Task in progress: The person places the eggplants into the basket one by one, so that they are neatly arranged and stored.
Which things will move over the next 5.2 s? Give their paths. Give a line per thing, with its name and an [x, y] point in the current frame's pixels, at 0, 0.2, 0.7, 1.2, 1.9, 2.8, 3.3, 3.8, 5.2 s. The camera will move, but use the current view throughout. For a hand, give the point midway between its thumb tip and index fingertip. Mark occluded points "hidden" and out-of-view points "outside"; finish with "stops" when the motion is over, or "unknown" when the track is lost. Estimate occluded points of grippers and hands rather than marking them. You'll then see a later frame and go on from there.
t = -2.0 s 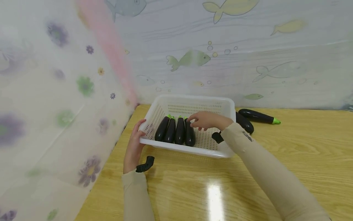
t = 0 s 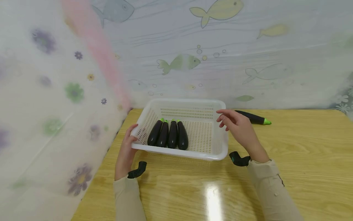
right hand: [217, 116] [222, 116] [227, 115] [234, 116] [237, 119] [234, 124] [235, 128] [235, 127] [241, 121]

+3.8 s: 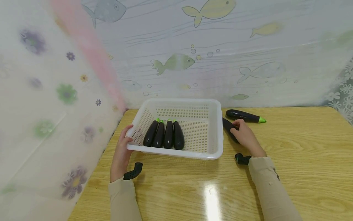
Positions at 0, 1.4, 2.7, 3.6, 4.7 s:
dark purple eggplant with green stem: [229, 128] [234, 125] [243, 119] [239, 118] [235, 114]
right hand: [231, 126] [236, 120] [241, 113] [239, 108] [233, 105]

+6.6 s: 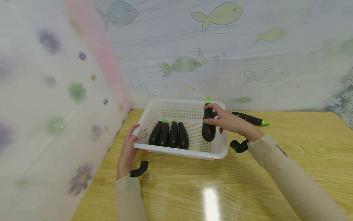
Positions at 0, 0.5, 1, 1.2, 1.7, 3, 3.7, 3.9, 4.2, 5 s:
dark purple eggplant with green stem: [208, 122] [202, 121] [195, 120] [195, 123] [194, 132] [193, 137] stops
right hand: [203, 114] [196, 112] [189, 111] [188, 114] [186, 124] [186, 129] [185, 130] [187, 129] [188, 127] [199, 114]

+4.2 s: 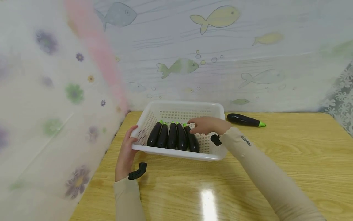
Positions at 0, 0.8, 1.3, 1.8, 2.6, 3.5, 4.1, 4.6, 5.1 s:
right hand: [187, 128] [198, 115] [209, 112] [220, 112] [229, 118] [244, 117] [250, 117] [246, 121] [244, 120]

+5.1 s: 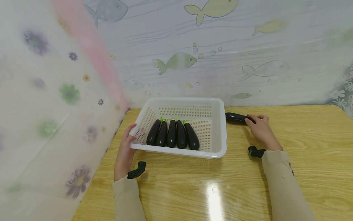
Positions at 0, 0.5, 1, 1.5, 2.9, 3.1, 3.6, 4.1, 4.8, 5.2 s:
dark purple eggplant with green stem: [241, 119] [240, 124] [237, 126] [235, 127] [255, 120] [255, 117] [256, 112] [257, 110] [252, 105] [251, 102]
right hand: [246, 116] [241, 118] [234, 120] [228, 122] [250, 109] [252, 106] [256, 100] [258, 98] [252, 93] [249, 91]

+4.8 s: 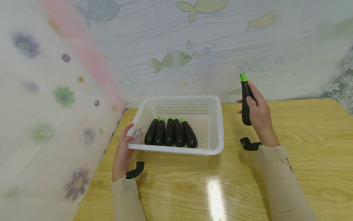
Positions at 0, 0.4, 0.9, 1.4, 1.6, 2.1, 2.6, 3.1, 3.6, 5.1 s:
dark purple eggplant with green stem: [247, 101] [245, 99] [232, 102] [224, 104] [220, 106] [211, 115] [206, 120] [204, 128] [201, 129] [200, 132]
right hand: [247, 90] [244, 88] [228, 93] [221, 96] [217, 99] [207, 108] [200, 113] [197, 121] [197, 124] [198, 127]

